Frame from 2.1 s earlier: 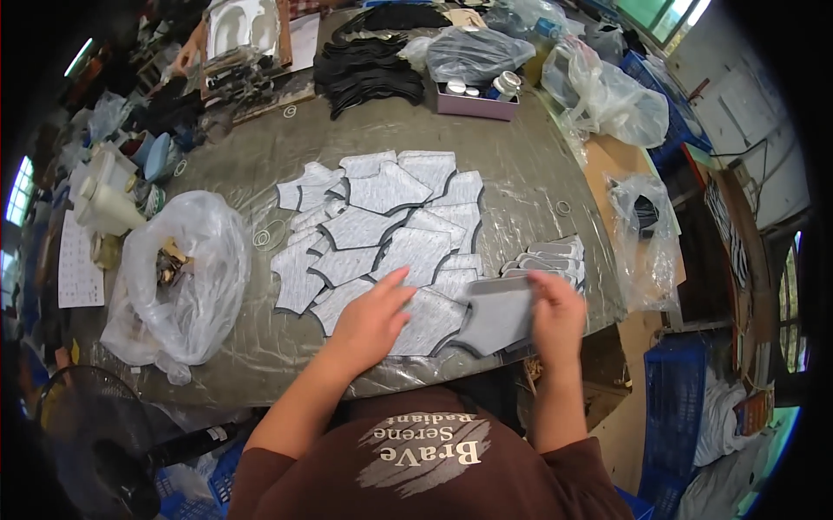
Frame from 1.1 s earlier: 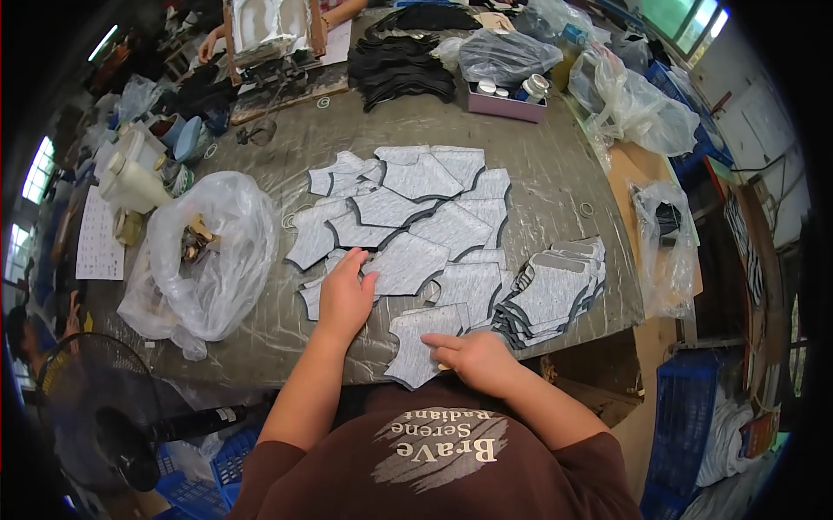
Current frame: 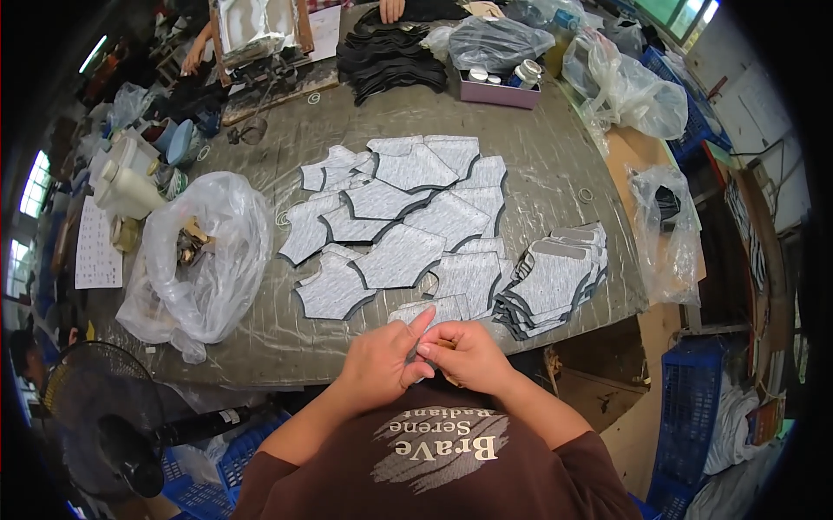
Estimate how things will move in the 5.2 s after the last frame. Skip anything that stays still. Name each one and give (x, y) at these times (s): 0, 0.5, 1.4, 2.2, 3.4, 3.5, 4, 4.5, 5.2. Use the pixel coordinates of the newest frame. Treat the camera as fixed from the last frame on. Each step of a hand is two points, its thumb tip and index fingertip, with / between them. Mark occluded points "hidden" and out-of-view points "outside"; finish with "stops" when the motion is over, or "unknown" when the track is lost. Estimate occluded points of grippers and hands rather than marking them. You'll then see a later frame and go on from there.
gray fabric panel: (440, 313) (440, 313) (420, 344) (418, 344) (422, 348) (431, 349) (490, 334) (552, 279) (579, 244)
gray fabric panel: hidden hidden hidden hidden hidden hidden (418, 337) (417, 338) (450, 317)
dark gray adhesive strip: (415, 350) (420, 348) (419, 313) (420, 311) (420, 323) (426, 326) (493, 308) (557, 253) (584, 217)
bunch of tan-backed strips: (380, 339) (386, 324) (372, 311) (381, 314) (381, 315) (384, 319) (372, 312) (374, 314) (394, 319)
left hand: (434, 373)/(427, 308) (396, 328)/(412, 320) (391, 322)/(385, 323) (390, 319)/(384, 319) (395, 317)/(393, 326) (400, 319)/(399, 327) (385, 310)/(384, 324) (389, 312)/(386, 309) (399, 312)/(397, 305)
right hand: (421, 350)/(417, 356) (433, 333)/(433, 341) (453, 343)/(447, 333) (450, 339)/(450, 330) (492, 326)/(495, 322) (479, 329)/(485, 320) (523, 320)/(531, 312) (523, 332)/(531, 309) (531, 307)/(538, 290)

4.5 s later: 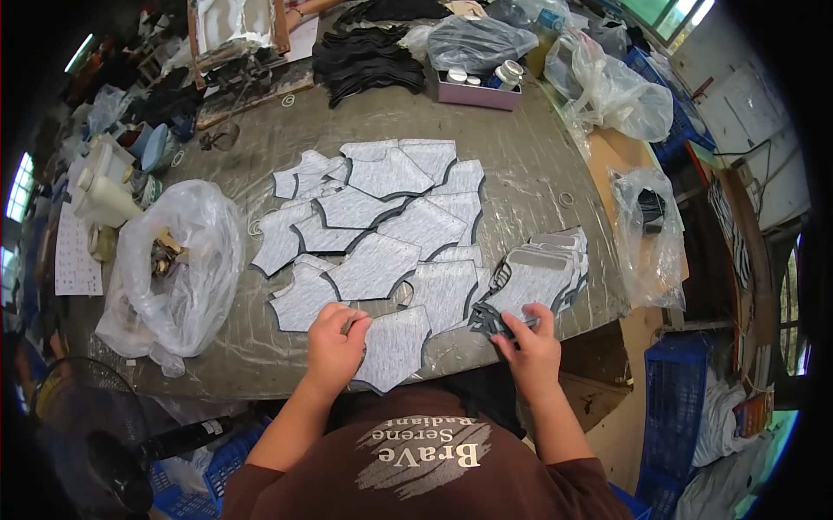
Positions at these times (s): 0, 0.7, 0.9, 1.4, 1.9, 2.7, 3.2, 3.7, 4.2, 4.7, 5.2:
gray fabric panel: (531, 286) (560, 251) stops
gray fabric panel: (393, 348) (426, 327) (414, 333) (398, 319) (398, 319) (392, 347) (393, 347) (394, 348) (391, 351) (384, 358) (391, 340)
dark gray adhesive strip: (536, 260) (565, 223) stops
dark gray adhesive strip: hidden hidden hidden (396, 345) (398, 351) (381, 317) (384, 317) (387, 316) (387, 323) (383, 323) (392, 322)
bunch of tan-backed strips: (349, 325) (370, 329) hidden hidden hidden (331, 324) (338, 323) (354, 322) (347, 333) hidden hidden
left hand: (365, 322)/(361, 319) (374, 322)/(373, 315) (384, 334)/(386, 311) (377, 362)/(397, 319) (388, 357)/(400, 330) (353, 329)/(352, 326) (360, 328)/(359, 329) (358, 328)/(355, 327) (357, 334)/(352, 332) (356, 346)/(354, 339) (363, 334)/(360, 327)
right hand: (502, 339)/(510, 316) (510, 315)/(516, 298) (437, 354)/(440, 335) (401, 348)/(400, 347) (412, 342)/(411, 346) (415, 344)/(416, 330) (414, 342)/(418, 328) (419, 338)/(418, 326) (420, 336)/(418, 309) (410, 358)/(393, 339) (393, 371)/(381, 358)

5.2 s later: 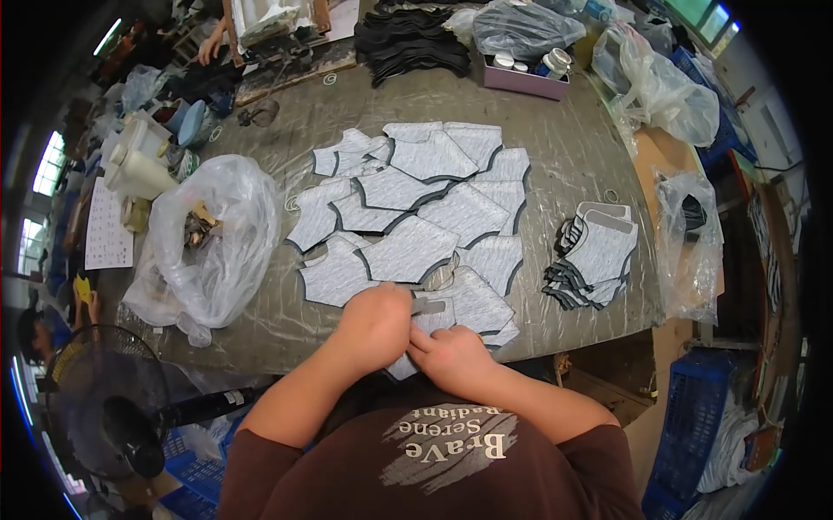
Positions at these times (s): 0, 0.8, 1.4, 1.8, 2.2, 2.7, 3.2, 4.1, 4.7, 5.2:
gray fabric panel: (603, 250) (603, 250) (603, 250) (603, 250) (580, 272) (589, 263) stops
gray fabric panel: (424, 325) (420, 337) (426, 361) (428, 367) (580, 272) (589, 263) stops
gray fabric panel: (478, 302) (478, 302) (478, 302) (478, 302) (478, 302) (478, 302) (478, 302) (455, 321) (436, 344) (435, 346)
dark gray adhesive strip: (427, 307) hidden hidden (431, 339) (588, 238) (596, 234) stops
dark gray adhesive strip: hidden hidden hidden hidden hidden (431, 327) (429, 321) (431, 345) (438, 311) (436, 311)
bunch of tan-backed strips: hidden (361, 395) (367, 359) (378, 330) (371, 331) (427, 330) (419, 324) (375, 331) (382, 303) (386, 304)
left hand: (396, 316)/(394, 309) (382, 362)/(385, 368) (394, 358)/(392, 354) (405, 352)/(408, 340) (366, 303)/(398, 299) (423, 334)/(441, 292) (429, 333)/(442, 301) (401, 340)/(397, 343) (410, 314)/(405, 313) (410, 314)/(404, 315)
right hand: (423, 356)/(412, 342) (458, 377)/(449, 371) (460, 358)/(457, 350) (457, 326)/(460, 323) (612, 238)/(610, 241) (443, 328)/(438, 328) (442, 320)/(440, 322) (468, 347)/(464, 327) stops

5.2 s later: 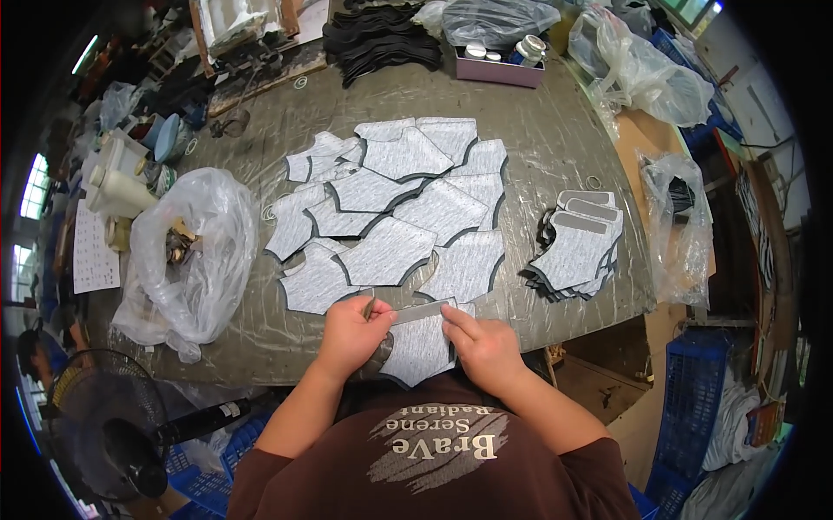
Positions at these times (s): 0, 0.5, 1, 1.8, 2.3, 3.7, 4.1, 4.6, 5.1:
gray fabric panel: (419, 348) (421, 346) (418, 353) (566, 250) stops
gray fabric panel: hidden hidden hidden (425, 332) (419, 349) (422, 340) stops
dark gray adhesive strip: (419, 312) (423, 311) (421, 323) (575, 219) stops
dark gray adhesive strip: hidden hidden hidden hidden (410, 317) (423, 304) stops
bunch of tan-backed strips: (368, 308) (384, 314) (370, 328) (381, 303) hidden (369, 300) (358, 299) (368, 300) (377, 302)
left hand: (393, 316)/(387, 318) (394, 316)/(386, 312) (396, 331)/(393, 322) (388, 305)/(388, 293) (396, 327)/(409, 286) (395, 312)/(389, 312) (387, 307)/(382, 306) (394, 312)/(389, 314) (392, 311)/(385, 314)
right hand: (456, 343)/(451, 330) (460, 332)/(454, 320) (440, 327)/(444, 315) (600, 223)/(600, 215) (411, 323)/(411, 325) (453, 333)/(453, 324) stops

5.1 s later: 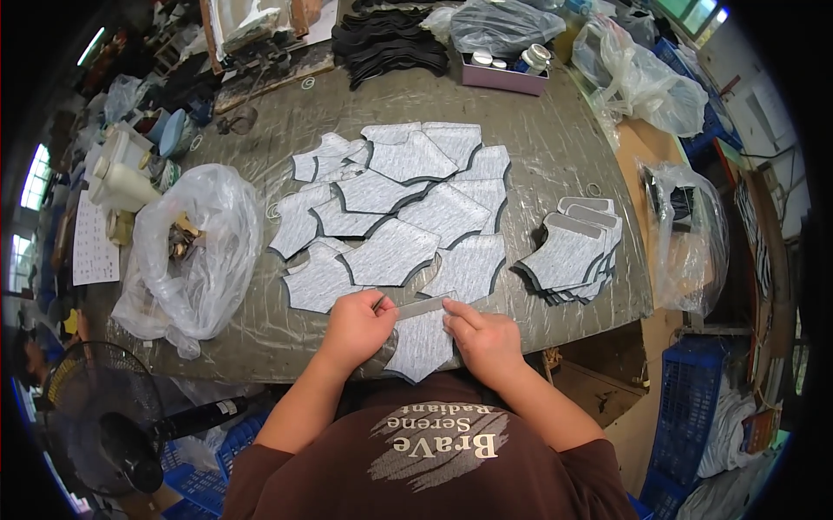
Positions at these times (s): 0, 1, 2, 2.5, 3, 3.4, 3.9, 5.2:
gray fabric panel: (420, 342) (569, 265) (569, 267) (569, 267) (569, 267) (569, 267) (569, 267) hidden
gray fabric panel: (467, 268) (462, 282) (444, 294) (444, 294) (435, 322) (434, 323) (432, 323) (567, 260)
gray fabric panel: (391, 253) (391, 253) (391, 253) (391, 253) (391, 253) (391, 253) (391, 253) (420, 284)
dark gray adhesive strip: (420, 307) (572, 234) (574, 233) (574, 233) (574, 233) (574, 233) (574, 233) hidden
dark gray adhesive strip: hidden hidden (419, 337) (430, 334) (437, 286) (435, 287) (435, 287) (573, 226)
bunch of tan-backed strips: (379, 303) hidden hidden (400, 336) (381, 282) (383, 281) (395, 282) (380, 289)
left hand: (393, 312)/(386, 315) (431, 334)/(446, 304) (427, 346)/(439, 300) (418, 337)/(420, 326) (406, 291)/(401, 294) (408, 293)/(403, 294) (404, 292)/(399, 296) (381, 299)/(384, 283)
right hand: (454, 333)/(452, 325) (615, 243)/(618, 227) (423, 336)/(421, 341) (456, 320)/(451, 325) (464, 314)/(464, 306) (465, 314)/(464, 307) (467, 314)/(467, 308) (429, 323)/(419, 302)

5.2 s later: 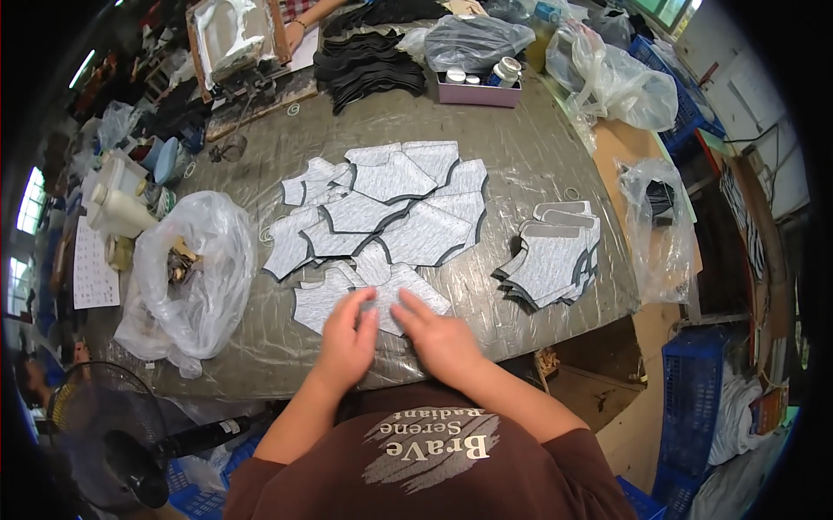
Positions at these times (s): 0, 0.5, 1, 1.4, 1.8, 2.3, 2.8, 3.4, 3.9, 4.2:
gray fabric panel: (406, 298) (410, 335) (423, 314) (423, 314) (423, 314) (411, 342) (411, 344) (411, 344) (414, 341) (412, 350)
dark gray adhesive strip: hidden hidden (401, 334) (403, 336) (406, 352) (406, 311) (420, 312) (421, 310) (417, 310) (415, 320)
bunch of tan-backed strips: (368, 304) (312, 272) hidden hidden hidden (353, 308) (377, 295) (386, 301) hidden hidden
left hand: (370, 314)/(372, 299) (311, 279)/(313, 264) (391, 342)/(402, 307) (393, 341)/(406, 308) (390, 333)/(395, 321) (375, 311)/(374, 313) (392, 309)/(387, 311) (393, 308)/(387, 308) (381, 301)/(381, 287) (371, 314)/(377, 290)
right hand: (418, 334)/(407, 315) (445, 353)/(432, 348) (403, 339)/(400, 339) (404, 336)/(403, 342) (417, 334)/(414, 337) (448, 333)/(453, 326) (444, 346)/(446, 338) (449, 343)/(449, 338) (453, 322)/(452, 303) (451, 320)/(451, 317)

